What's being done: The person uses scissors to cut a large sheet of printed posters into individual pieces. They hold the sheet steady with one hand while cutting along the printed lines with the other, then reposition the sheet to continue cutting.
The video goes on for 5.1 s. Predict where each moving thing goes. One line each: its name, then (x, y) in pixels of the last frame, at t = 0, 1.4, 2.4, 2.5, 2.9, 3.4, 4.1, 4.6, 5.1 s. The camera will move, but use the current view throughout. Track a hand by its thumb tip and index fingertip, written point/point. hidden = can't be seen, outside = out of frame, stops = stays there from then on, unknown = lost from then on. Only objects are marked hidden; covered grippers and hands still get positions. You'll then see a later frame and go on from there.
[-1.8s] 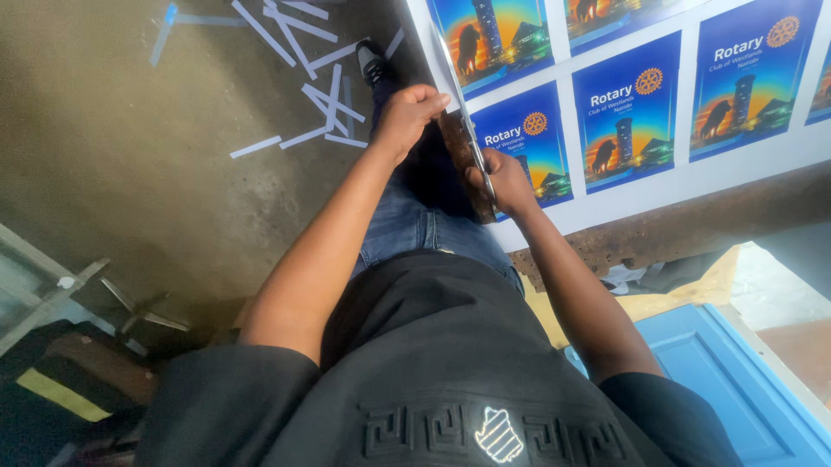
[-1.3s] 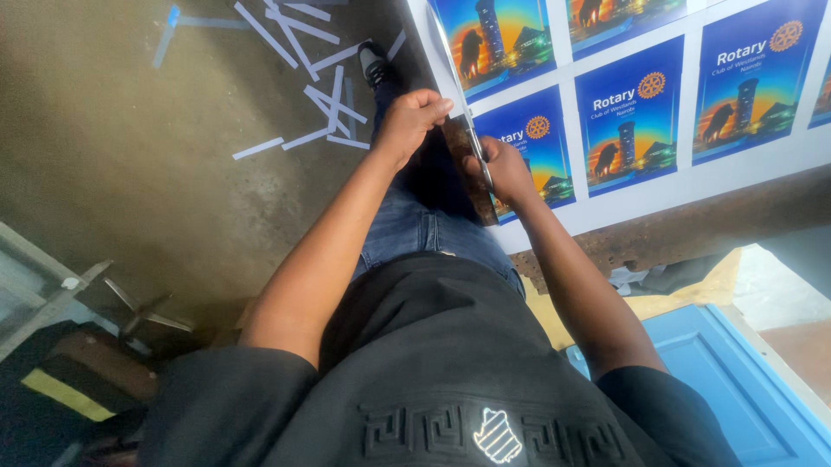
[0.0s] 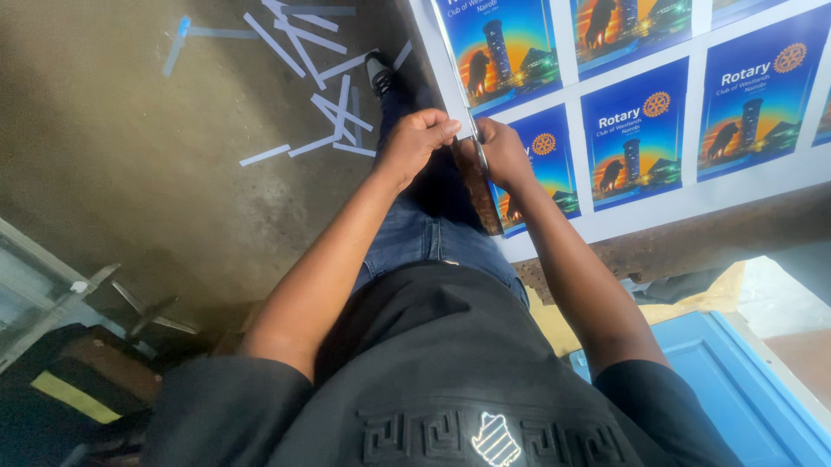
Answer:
long metal scissors: (471, 123) (473, 127) (469, 119) (469, 118) (460, 102) (473, 114) (447, 51) (444, 43) (443, 43)
narrow white paper strip: (438, 62) (435, 43) (432, 35) (432, 32) (383, 41) hidden hidden hidden hidden
left hand: (462, 123)/(456, 130) (416, 11)/(421, 21) (417, 9)/(422, 17) (418, 10)/(422, 19) (360, 26)/(360, 27) outside outside stops
right hand: (462, 144)/(470, 145) (459, 132)/(474, 132) (454, 122)/(466, 120) (452, 119)/(469, 121) (470, 149)/(480, 151) (476, 161)/(486, 164) (443, 94)/(452, 101) (438, 80)/(454, 91) (442, 83)/(453, 91)

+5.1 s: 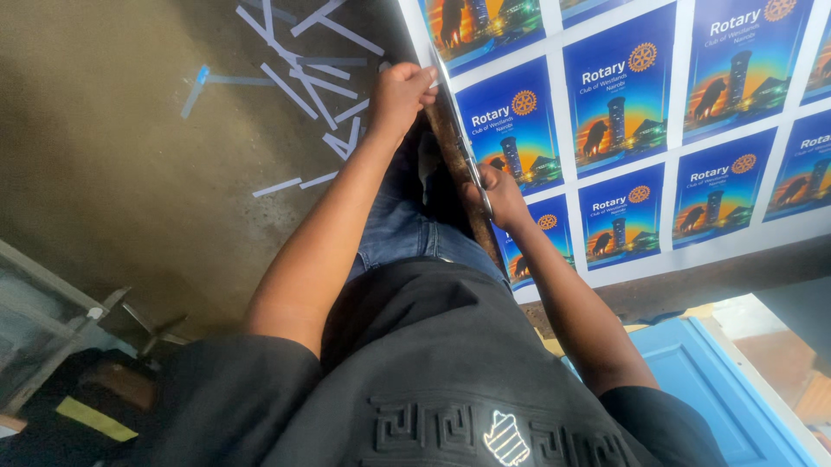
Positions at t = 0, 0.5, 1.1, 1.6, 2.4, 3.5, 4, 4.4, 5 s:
long metal scissors: (469, 156) (469, 148) (465, 137) (459, 116) (455, 102) (453, 94) (450, 85) (451, 83) (447, 74)
left hand: (435, 70)/(436, 82) (435, 69)/(435, 82) (436, 68)/(434, 82) (438, 68)/(434, 82) outside/(404, 1) stops
right hand: (468, 189)/(476, 191) (465, 177)/(476, 181) (464, 167)/(475, 170) (456, 149)/(466, 151) (452, 134)/(463, 141) (448, 118)/(464, 123) (441, 101)/(458, 108) (441, 97)/(451, 98) (422, 75)/(439, 86)

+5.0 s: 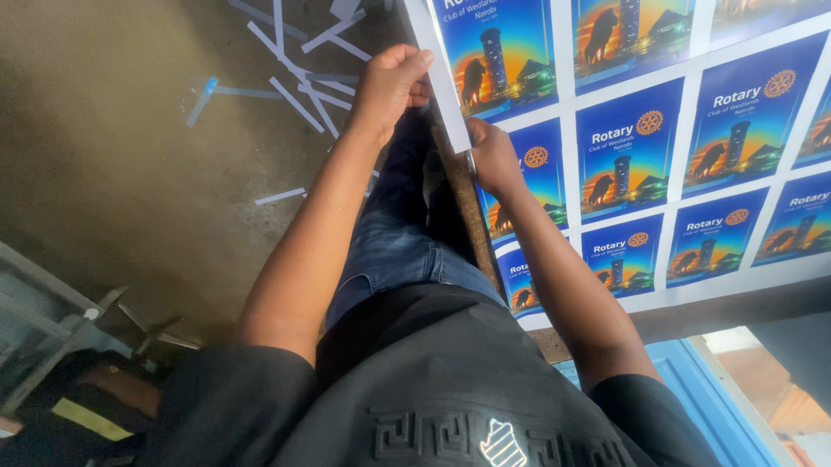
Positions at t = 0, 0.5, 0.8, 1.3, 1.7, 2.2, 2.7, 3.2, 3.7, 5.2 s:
long metal scissors: (467, 137) (466, 125) (464, 120) (458, 116) (480, 220) (529, 289) (545, 357) (547, 373) (572, 348) (610, 370)
long white paper strip: (434, 58) (435, 56) (435, 53) (418, 43) outside outside outside outside hidden hidden
single blue Rotary poster: (530, 278) (530, 278) (530, 278) (530, 278) (530, 278) (530, 278) (530, 278) (530, 278) (530, 262) (516, 251)
left hand: (430, 56)/(429, 68) (430, 56)/(433, 70) (429, 56)/(432, 70) (413, 83)/(411, 101) (335, 129)/(321, 120) (453, 233)/(450, 221) (504, 254)/(496, 240) (516, 290)/(511, 276) (521, 295)/(514, 282) (515, 323)/(493, 304)
right hand: (444, 138)/(459, 146) (448, 129)/(466, 137) (444, 123)/(470, 129) (456, 142)/(461, 147) (481, 258)/(490, 254) (516, 323)/(527, 320) (525, 377)/(528, 381) (527, 390)/(526, 393) (560, 376)/(564, 372) (605, 398)/(607, 392)

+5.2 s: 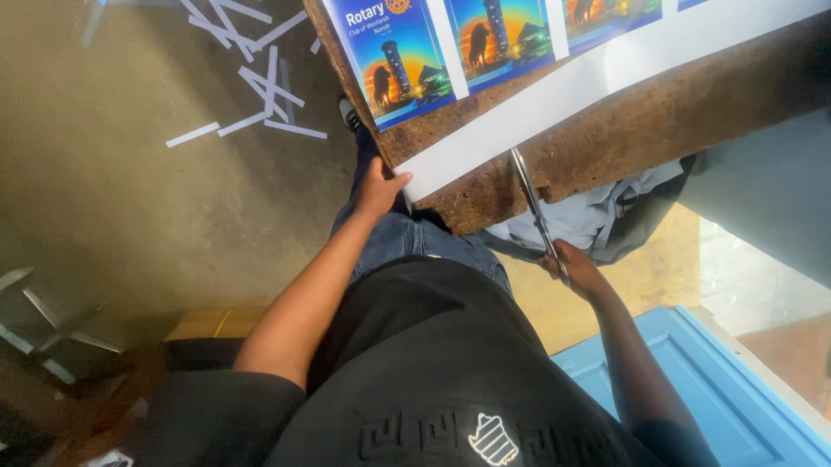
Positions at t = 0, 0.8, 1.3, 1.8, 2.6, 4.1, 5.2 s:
long metal scissors: (540, 221) (527, 172) (514, 185) (501, 177) (478, 163) (476, 162) (469, 144)
wide white paper strip: (452, 157) (448, 151) (275, 157) (291, 123) stops
left hand: (413, 173)/(389, 161) (403, 185)/(390, 182) (333, 176)/(321, 179) (384, 104)/(376, 107) (397, 117)/(393, 124) stops
right hand: (536, 258)/(543, 258) (515, 209)/(530, 216) (507, 219)/(519, 223) (496, 213)/(501, 217) (473, 198)/(480, 198) (473, 195)/(482, 197) (462, 178)/(474, 183)

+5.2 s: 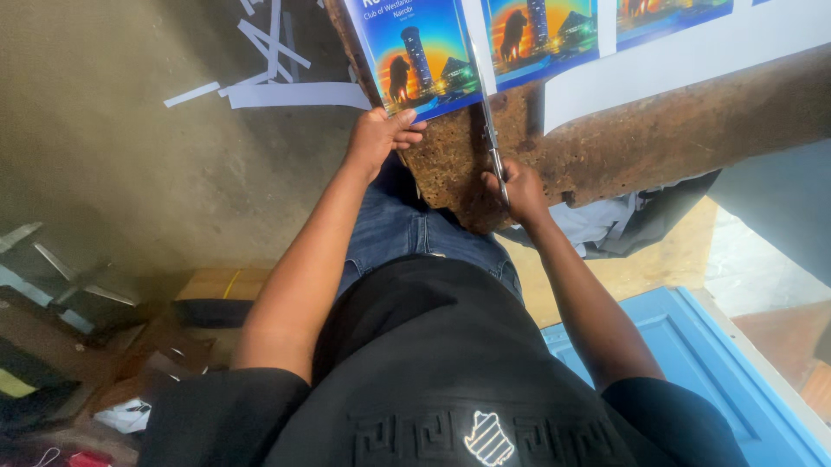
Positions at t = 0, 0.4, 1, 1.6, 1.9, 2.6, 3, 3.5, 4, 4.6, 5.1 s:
long metal scissors: (492, 137) (487, 116) (486, 109) (483, 94) (480, 79) (477, 65) (475, 56) (473, 52) (472, 49) (471, 48) (479, 78)
right hand: (482, 176)/(495, 180) (480, 158)/(491, 162) (470, 146)/(489, 156) (462, 129)/(484, 141) (451, 106)/(478, 121) (449, 93)/(478, 109) (447, 85)/(478, 102) (444, 83)/(476, 103) (445, 78)/(476, 97) (443, 77)/(473, 93) (459, 120)/(487, 138)

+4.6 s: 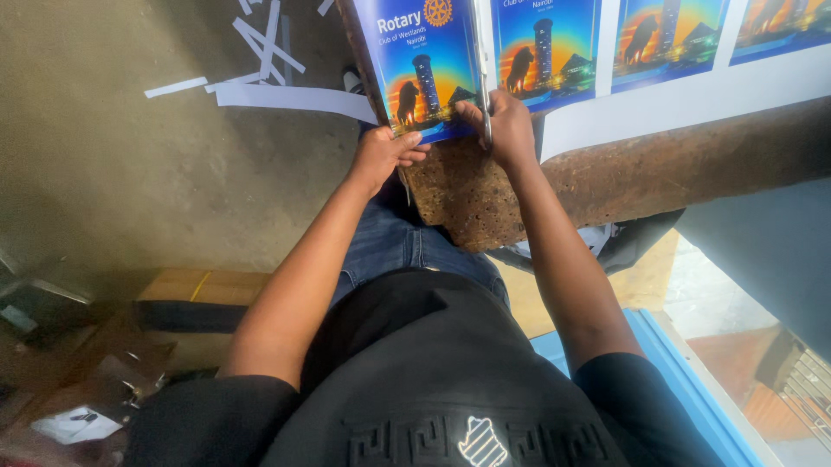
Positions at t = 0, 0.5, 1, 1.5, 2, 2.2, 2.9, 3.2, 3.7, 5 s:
long metal scissors: (483, 78) (489, 107) (504, 183) (498, 170) (455, 190) (448, 180) (495, 50) (477, 56) (481, 65) (473, 54)
single blue Rotary poster: (422, 70) (419, 71) (410, 72) (365, 66) outside outside hidden hidden hidden hidden
left hand: (423, 133)/(419, 137) (417, 139)/(414, 137) (412, 153)/(407, 148) (380, 141)/(376, 137) (224, 26)/(228, 12) outside outside outside outside outside
right hand: (454, 102)/(481, 120) (467, 145)/(491, 163) (485, 224)/(510, 231) (478, 214)/(507, 222) (433, 220)/(451, 235) (424, 214)/(442, 230) (464, 93)/(486, 117) (452, 96)/(476, 119) (462, 107)/(482, 122) (461, 101)/(478, 109)

